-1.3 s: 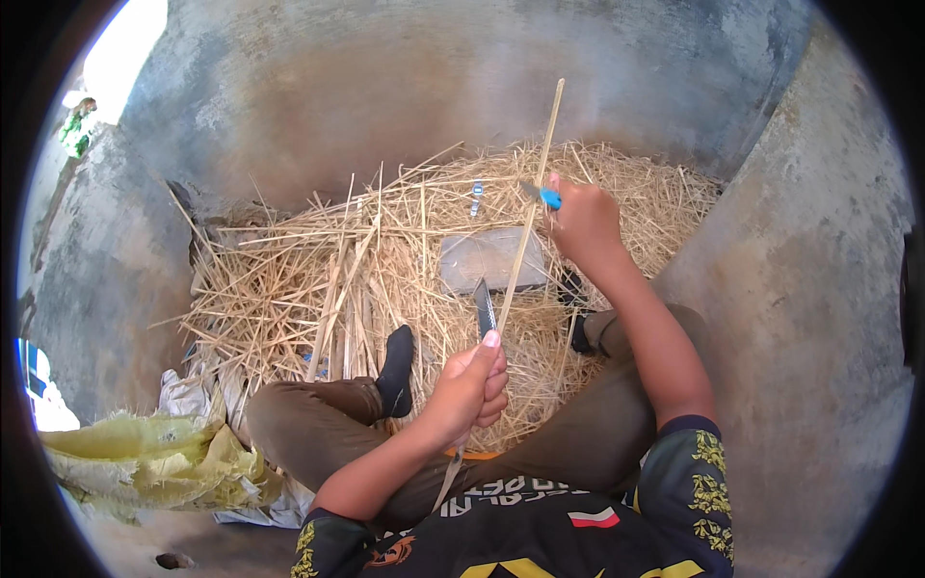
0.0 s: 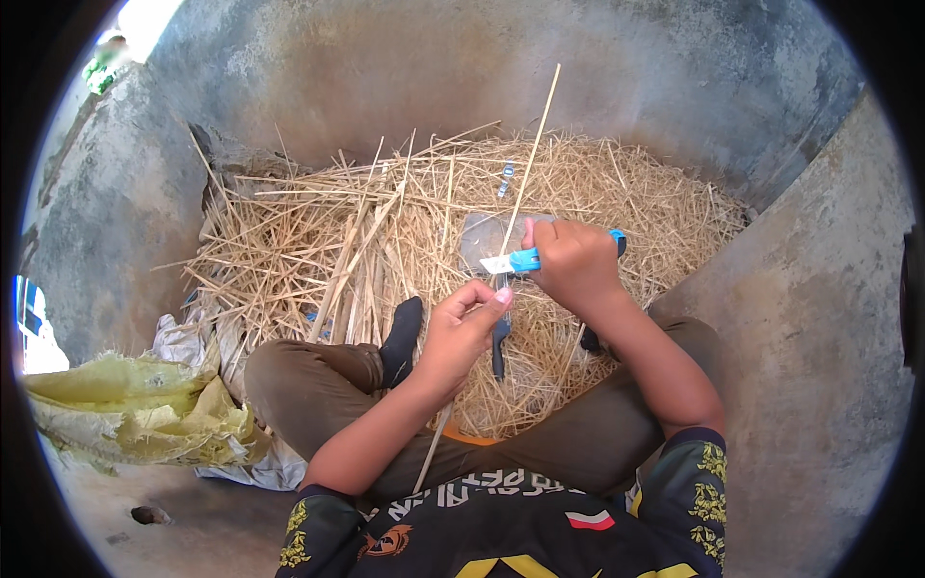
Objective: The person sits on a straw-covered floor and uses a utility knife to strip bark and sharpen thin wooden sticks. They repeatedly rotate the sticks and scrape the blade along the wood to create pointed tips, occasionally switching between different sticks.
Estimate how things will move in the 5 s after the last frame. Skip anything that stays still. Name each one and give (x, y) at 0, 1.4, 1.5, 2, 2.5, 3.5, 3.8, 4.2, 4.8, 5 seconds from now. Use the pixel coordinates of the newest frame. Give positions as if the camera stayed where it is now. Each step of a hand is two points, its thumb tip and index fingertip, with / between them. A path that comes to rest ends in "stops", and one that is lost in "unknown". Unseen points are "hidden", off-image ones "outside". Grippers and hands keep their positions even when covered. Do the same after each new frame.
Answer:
long thin wooden stick: (500, 260) (494, 262) (494, 262) (489, 257) (465, 261) (489, 256) (488, 263) (533, 288) (543, 302) (547, 306)
blue utility knife: (549, 256) (542, 265) (542, 266) (545, 264) (561, 246) (527, 272) (533, 251) (604, 177) (629, 201) (634, 202)
left hand: (506, 293)/(502, 309) (504, 289)/(505, 292) (502, 289)/(504, 289) (497, 296)/(496, 297) (480, 285)/(482, 275) (489, 291)/(491, 298) (487, 293)/(490, 301) (518, 335)/(522, 339) (535, 332)/(539, 338) (540, 338)/(544, 345)
right hand: (530, 230)/(549, 247) (522, 243)/(543, 260) (520, 246)/(542, 261) (524, 240)/(544, 258) (547, 220)/(564, 239) (506, 247)/(525, 263) (513, 226)/(529, 244) (598, 167)/(600, 191) (607, 167)/(613, 181) (612, 170)/(623, 186)

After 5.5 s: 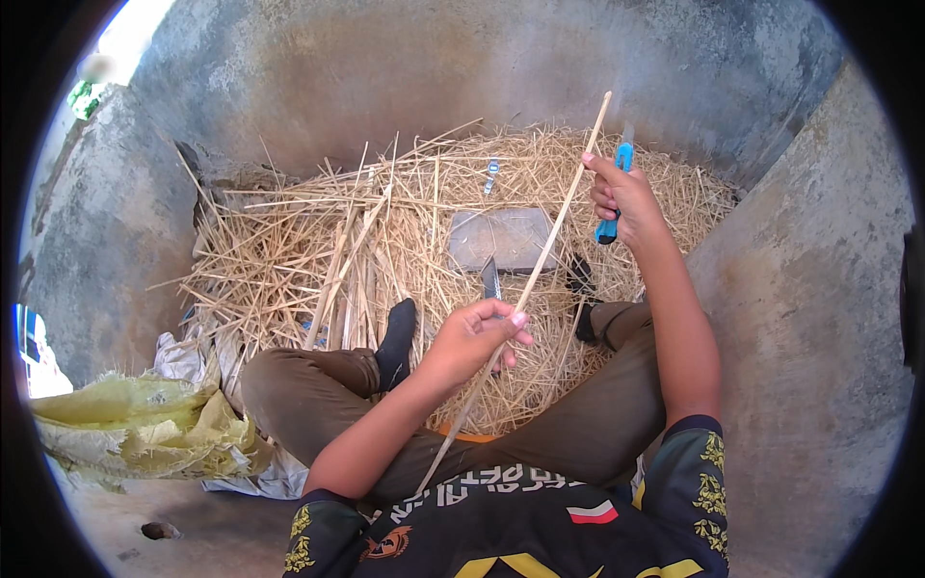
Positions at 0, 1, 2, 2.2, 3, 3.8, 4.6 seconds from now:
long thin wooden stick: (526, 293) (479, 272) (505, 259) (493, 256) (519, 287) (497, 300) (488, 281)
blue utility knife: (616, 188) (513, 270) (558, 206) (535, 244) (594, 178) (554, 199) (546, 206)
left hand: (520, 320)/(524, 324) (470, 287)/(469, 286) (494, 299)/(492, 290) (483, 291)/(496, 282) (504, 319)/(508, 310) (485, 308)/(485, 334) (478, 295)/(478, 331)
right hand: (588, 153)/(596, 170) (492, 251)/(516, 270) (544, 196)/(554, 214) (517, 230)/(537, 248) (582, 181)/(593, 193) (544, 205)/(553, 216) (532, 206)/(536, 212)

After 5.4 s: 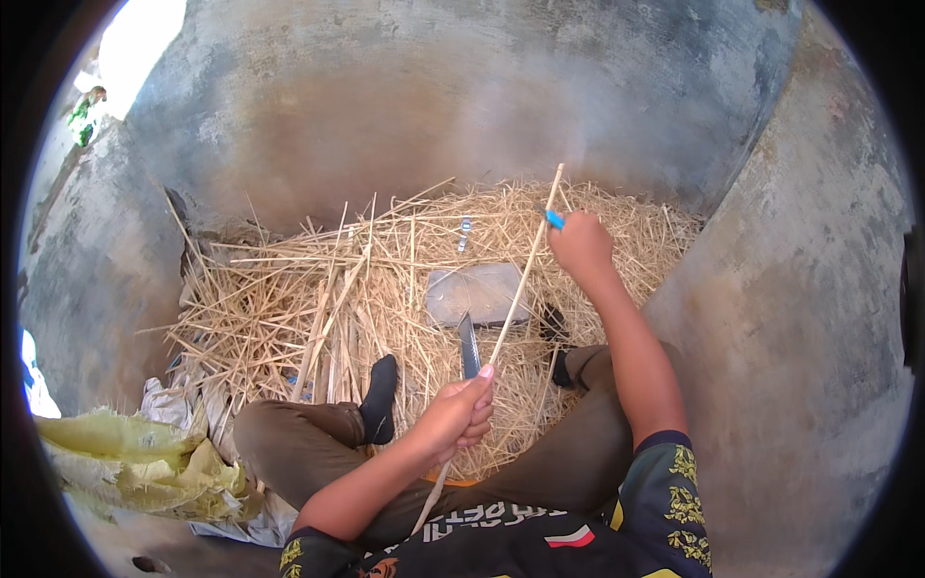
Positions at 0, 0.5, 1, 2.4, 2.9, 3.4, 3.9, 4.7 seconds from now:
long thin wooden stick: (499, 347) (478, 344) (485, 330) (480, 316) (523, 358) (478, 333) (452, 329) (473, 357)
blue utility knife: (562, 225) (526, 258) (538, 264) (527, 278) (596, 210) (562, 236) (491, 314) (566, 221)
left hand: (485, 367)/(478, 405) (476, 376)/(475, 401) (477, 365)/(471, 402) (463, 356)/(466, 383) (502, 395)/(499, 421) (469, 356)/(476, 375) (451, 345)/(453, 364) (472, 372)/(467, 390)
right hand: (557, 229)/(565, 238) (518, 252)/(529, 261) (526, 254)/(537, 267) (510, 262)/(524, 275) (581, 215)/(585, 229) (547, 228)/(559, 249) (469, 298)/(488, 312) (557, 224)/(566, 234)

